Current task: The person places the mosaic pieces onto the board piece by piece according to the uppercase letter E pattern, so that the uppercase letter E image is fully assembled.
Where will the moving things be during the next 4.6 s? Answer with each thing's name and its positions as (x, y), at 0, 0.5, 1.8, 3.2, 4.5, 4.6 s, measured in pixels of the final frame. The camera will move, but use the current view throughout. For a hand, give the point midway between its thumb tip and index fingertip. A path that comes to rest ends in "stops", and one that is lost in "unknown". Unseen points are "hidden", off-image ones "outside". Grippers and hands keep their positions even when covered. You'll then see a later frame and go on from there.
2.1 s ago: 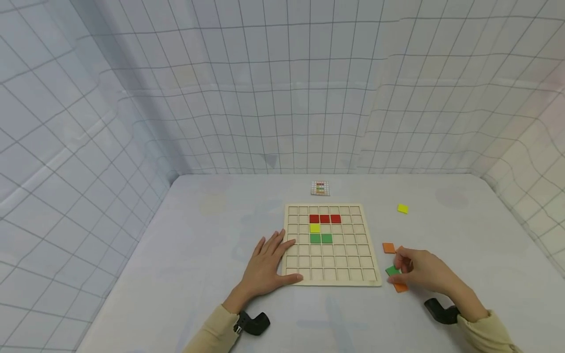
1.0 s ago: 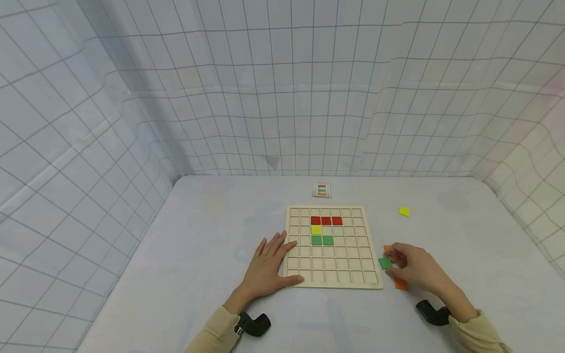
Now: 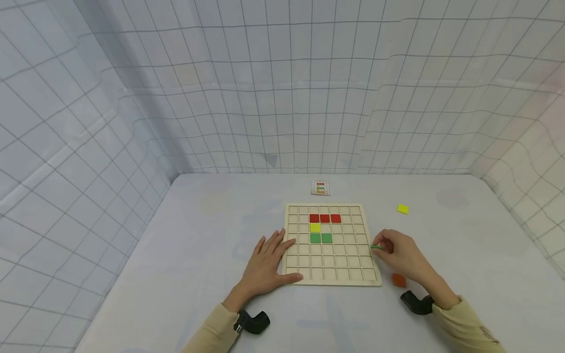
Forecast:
green square tile: (376, 247) (343, 239) (338, 239) stops
yellow square tile: (403, 209) (403, 209) (403, 209) (404, 209) (396, 220) (395, 221)
right hand: (365, 249) (337, 238) (332, 237) (386, 209) (385, 223) (384, 224)

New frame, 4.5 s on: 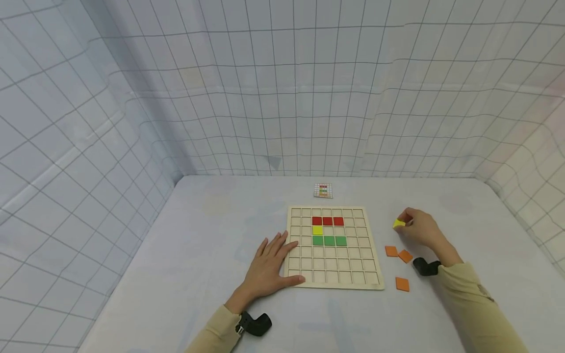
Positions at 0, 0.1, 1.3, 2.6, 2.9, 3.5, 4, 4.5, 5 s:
yellow square tile: (399, 224) (398, 225) (327, 253) (319, 252) stops
right hand: (388, 226) (387, 227) (320, 253) (312, 255) (314, 259) (350, 253) (380, 253) (380, 255) (376, 256)

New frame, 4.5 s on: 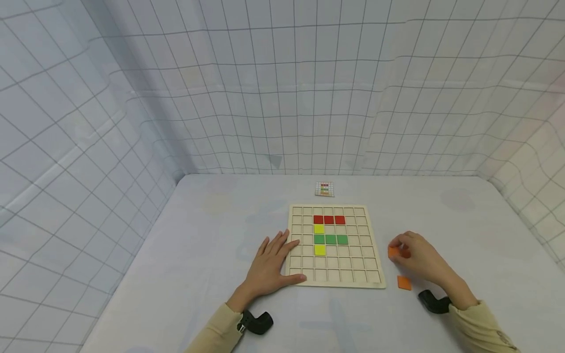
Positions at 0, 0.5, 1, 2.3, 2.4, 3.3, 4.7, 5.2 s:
orange square tile: (394, 253) (392, 253) (351, 258) (320, 262) stops
orange square tile: (404, 282) (404, 282) (404, 282) (404, 282) (404, 282) hidden (397, 273) (392, 271)
right hand: (381, 254) (378, 255) (339, 261) (313, 261) (313, 262) (341, 268) (382, 274) (380, 271)

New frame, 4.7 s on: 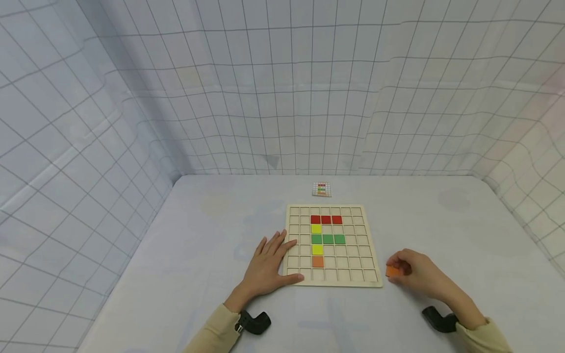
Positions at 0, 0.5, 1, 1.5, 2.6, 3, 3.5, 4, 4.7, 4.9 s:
orange square tile: (394, 272) (388, 270) (389, 269) (377, 259) (331, 262) stops
right hand: (378, 273) (377, 270) (376, 269) (362, 261) (322, 261) (325, 262) (328, 267) (361, 258) (391, 261) (389, 262)

